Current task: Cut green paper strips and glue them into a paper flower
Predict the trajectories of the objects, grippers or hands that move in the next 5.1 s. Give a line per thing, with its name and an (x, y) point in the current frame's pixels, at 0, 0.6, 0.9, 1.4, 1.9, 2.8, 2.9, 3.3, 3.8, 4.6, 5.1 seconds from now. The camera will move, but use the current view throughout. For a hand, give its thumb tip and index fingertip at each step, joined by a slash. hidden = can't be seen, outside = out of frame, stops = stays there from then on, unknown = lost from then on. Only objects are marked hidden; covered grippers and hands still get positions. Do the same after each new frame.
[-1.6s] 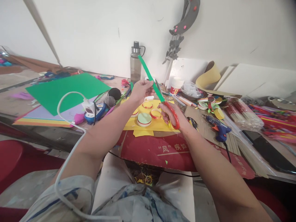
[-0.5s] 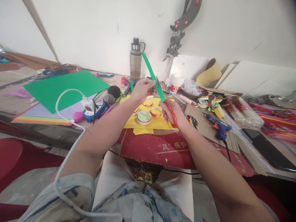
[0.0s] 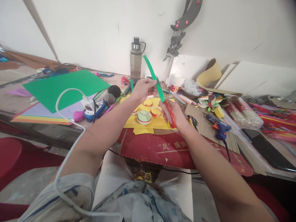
red and yellow handled scissors: (166, 104) (166, 104) (167, 104) (167, 104) (173, 98) (167, 101) (167, 101) (164, 103) (164, 104) (163, 104) (165, 102)
green paper strip: (155, 79) (156, 79) (156, 80) (157, 81) (148, 77) (150, 70) (148, 72) (141, 67) (138, 65) (142, 69) (142, 61)
left hand: (160, 80)/(154, 84) (161, 81)/(155, 85) (162, 81)/(155, 86) (162, 81)/(156, 85) (151, 78)/(146, 79) (157, 77)/(151, 83) (155, 76)/(150, 81) (147, 70)/(143, 76) (146, 69)/(141, 74) (151, 73)/(148, 75) (152, 73)/(146, 75)
right hand: (155, 102)/(159, 108) (156, 102)/(159, 108) (157, 104)/(163, 109) (157, 103)/(160, 109) (164, 92)/(168, 100) unknown

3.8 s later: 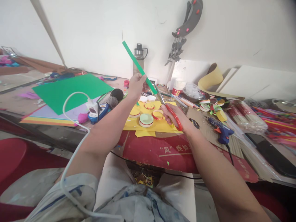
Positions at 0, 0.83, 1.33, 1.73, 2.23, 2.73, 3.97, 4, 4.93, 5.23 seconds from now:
red and yellow handled scissors: (166, 107) (165, 107) (167, 105) (177, 102) (175, 103) (170, 106) stops
green paper strip: (141, 70) (145, 73) (145, 66) (160, 80) (163, 80) (160, 80) (161, 85) (161, 85) (162, 87) (162, 88)
left hand: (148, 73)/(143, 78) (153, 77)/(150, 79) (155, 78)/(149, 79) (167, 95)/(164, 87) (169, 83)/(164, 86) (163, 85)/(157, 86) (166, 85)/(161, 90) stops
right hand: (158, 105)/(164, 113) (157, 106)/(162, 113) (159, 103)/(160, 105) (163, 100)/(169, 101) (165, 103)/(167, 105) (161, 109)/(164, 110) (161, 109)/(165, 112) (161, 108)/(165, 112) (160, 112)/(163, 113) (161, 111)/(162, 112)

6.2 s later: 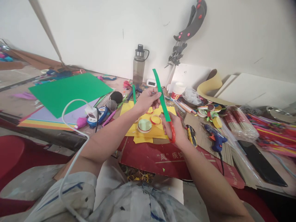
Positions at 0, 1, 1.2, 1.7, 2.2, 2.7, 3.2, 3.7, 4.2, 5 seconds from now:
green paper strip: (161, 96) (161, 97) (155, 96) (157, 88) (163, 91) (153, 87) (160, 95) (161, 96) (160, 97) (159, 98)
left hand: (168, 91)/(158, 95) (165, 91)/(156, 95) (156, 91)/(152, 91) (162, 88)/(154, 91) (165, 94)/(159, 97) (154, 88)/(151, 89) (163, 99)/(159, 99) (161, 100)/(160, 99) (162, 97)/(159, 99) (160, 95)/(156, 97)
right hand: (159, 118)/(160, 119) (157, 117)/(160, 122) (164, 108)/(165, 116) (157, 113)/(166, 116) (162, 109)/(166, 117) (166, 109)/(160, 116) (160, 113)/(163, 119) (160, 117)/(162, 120) (158, 116)/(159, 119) (160, 114)/(163, 121)

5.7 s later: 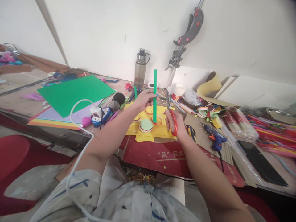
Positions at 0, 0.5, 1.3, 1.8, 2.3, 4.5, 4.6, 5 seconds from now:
red and yellow handled scissors: (170, 112) (169, 112) (166, 114) (166, 115) (171, 110) (179, 109) (178, 108) (168, 114)
green paper strip: (155, 96) (139, 87) (136, 95) (138, 95) hidden (157, 106) (157, 104) (146, 92)
longer green paper strip: (136, 94) (136, 94) (136, 94) (140, 104) hidden (181, 96) (180, 91) (154, 77)
left hand: (157, 95)/(154, 95) (143, 85)/(142, 87) (137, 101)/(136, 97) (140, 103)/(135, 96) unknown
right hand: (163, 108)/(164, 115) (162, 109)/(165, 117) (160, 110)/(162, 116) (159, 111)/(162, 116) (163, 108)/(167, 114) (167, 108)/(170, 106) (171, 105)/(171, 107) (161, 112)/(162, 116)

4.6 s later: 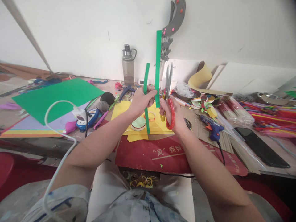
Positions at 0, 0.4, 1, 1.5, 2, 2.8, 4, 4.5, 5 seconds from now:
red and yellow handled scissors: (168, 100) (159, 108) stops
green paper strip: (146, 99) (132, 87) (132, 87) (132, 87) (132, 87) (133, 88) (132, 87) (134, 89) (135, 91)
longer green paper strip: (158, 69) (127, 52) (125, 56) (126, 56) (128, 57) (130, 56) (128, 55) (133, 60) (136, 64)
left hand: (158, 91)/(151, 94) (142, 78)/(136, 80) (141, 79)/(134, 79) (140, 80)/(134, 81) (140, 81)/(134, 82) (141, 81)/(136, 83) (141, 80)/(135, 80) (144, 81)/(138, 84) (146, 82)/(138, 85)
right hand: (159, 97)/(161, 101) (150, 106)/(153, 111) (149, 107)/(154, 115) (149, 106)/(156, 115) (149, 106)/(157, 116) (149, 106)/(156, 115) (147, 106)/(155, 115) stops

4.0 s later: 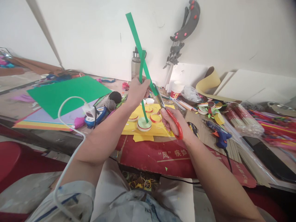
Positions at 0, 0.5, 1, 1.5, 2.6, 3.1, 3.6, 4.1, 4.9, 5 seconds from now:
green paper strip: (141, 88) (144, 89) (144, 91) (147, 93) stops
longer green paper strip: (141, 56) (145, 61) (148, 65) (151, 69) (154, 75) (154, 76) (154, 79) stops
left hand: (151, 81)/(145, 81) (154, 82)/(148, 85) (155, 84)/(148, 86) (158, 87)/(152, 89) (158, 86)/(151, 88) (159, 87)/(153, 90) (160, 86)/(154, 89) (160, 84)/(152, 87) (160, 85)/(153, 88) (160, 85)/(153, 89)

